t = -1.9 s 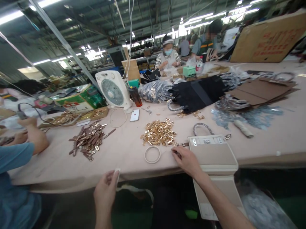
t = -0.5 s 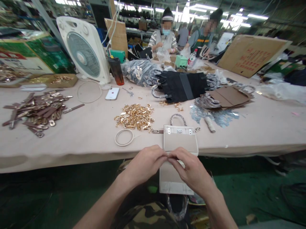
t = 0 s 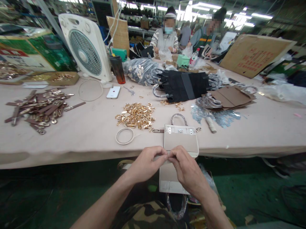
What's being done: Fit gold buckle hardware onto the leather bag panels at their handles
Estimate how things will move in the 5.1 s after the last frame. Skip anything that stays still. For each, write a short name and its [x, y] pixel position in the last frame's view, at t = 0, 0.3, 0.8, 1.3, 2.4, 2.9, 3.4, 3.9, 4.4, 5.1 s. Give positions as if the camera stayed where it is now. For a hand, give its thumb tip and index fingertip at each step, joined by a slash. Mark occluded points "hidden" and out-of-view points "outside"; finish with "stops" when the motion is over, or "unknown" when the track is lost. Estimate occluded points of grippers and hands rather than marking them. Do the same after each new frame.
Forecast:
small white strip of tape backing: [168, 155] [163, 155] [170, 166] [168, 163] [171, 153] [168, 154] [172, 154] [177, 156] [169, 154] [173, 166]
left hand: [168, 156]/[168, 162] [165, 151]/[163, 157] [174, 161]/[171, 167] [172, 159]/[170, 164] [168, 156]/[173, 135] [167, 157]/[175, 139] [173, 155]/[177, 159] [176, 157]/[177, 162] [171, 151]/[170, 157] [176, 164]/[178, 169]
right hand: [171, 157]/[168, 161] [182, 166]/[181, 169] [195, 128]/[194, 131] [192, 128]/[192, 130] [179, 153]/[176, 144] [175, 155]/[168, 151] [176, 156]/[173, 157] [180, 158]/[179, 161] [187, 149]/[186, 149] [180, 127]/[179, 130]

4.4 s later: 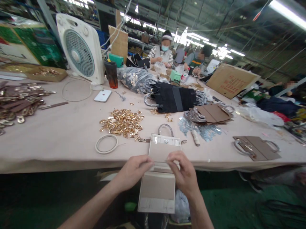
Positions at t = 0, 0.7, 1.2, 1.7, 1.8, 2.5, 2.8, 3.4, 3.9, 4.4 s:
small white strip of tape backing: [152, 167] [155, 181] [155, 176] [153, 166] [152, 165] [153, 166] [153, 166] [150, 181] [141, 166] hidden
left hand: [154, 164]/[153, 170] [158, 179]/[159, 184] [157, 174]/[159, 179] [154, 164]/[157, 160] [152, 164]/[155, 148] [150, 168]/[159, 150] [153, 168]/[160, 153] [153, 175]/[152, 180] [144, 162]/[145, 169] [152, 189]/[153, 193]
right hand: [170, 162]/[168, 162] [166, 139]/[165, 141] [166, 139]/[166, 132] [168, 136]/[164, 135] [168, 136]/[164, 134] [157, 171]/[154, 161] [158, 169]/[154, 169] [158, 178]/[154, 182] [159, 175]/[156, 178] [157, 137]/[157, 140]

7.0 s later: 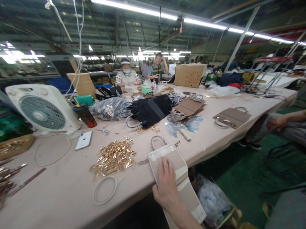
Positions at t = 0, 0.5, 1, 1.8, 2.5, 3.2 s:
brown bag panel with beige lining and buckle straps: [176, 181] [181, 170] [210, 182] [200, 188] [199, 188] [203, 180]
right hand: [160, 186]/[161, 162] [176, 171]/[168, 158] [217, 154]/[208, 147] [210, 168]/[202, 158] [212, 177]/[200, 160] [217, 176]/[204, 158]

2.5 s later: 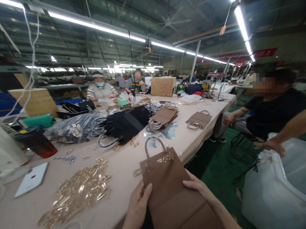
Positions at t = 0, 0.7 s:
brown bag panel with beige lining and buckle straps: [175, 200] [177, 190]
left hand: [152, 185]/[155, 176] [152, 175]/[156, 174]

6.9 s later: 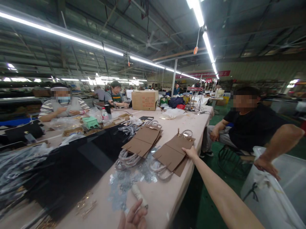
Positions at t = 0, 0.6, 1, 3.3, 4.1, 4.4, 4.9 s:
brown bag panel with gold clasp: [142, 140] [142, 140] [142, 140] outside outside stops
right hand: [182, 148]/[185, 145] [143, 146]/[143, 139] [120, 158]/[122, 159] unknown

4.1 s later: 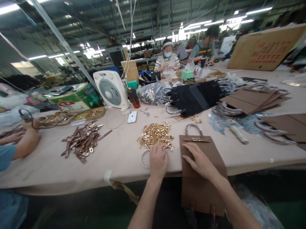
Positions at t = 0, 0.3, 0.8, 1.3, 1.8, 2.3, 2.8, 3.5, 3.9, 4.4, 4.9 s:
left hand: [166, 152]/[167, 145] [168, 147]/[171, 137] [163, 133]/[167, 128] [161, 129]/[162, 122] [148, 138]/[147, 133] [146, 158]/[146, 154] [158, 161]/[156, 154] [158, 157]/[162, 152] [161, 155]/[163, 155] [159, 157]/[161, 157] [158, 158]/[160, 160]
right hand: [185, 155]/[182, 145] [171, 148]/[171, 142] [175, 145]/[171, 143] [177, 143]/[173, 136] [172, 146]/[173, 138] [170, 151]/[168, 147] [161, 156]/[160, 155] [162, 155]/[162, 154] [163, 155]/[162, 153] [161, 155]/[161, 157] [161, 156]/[161, 158]

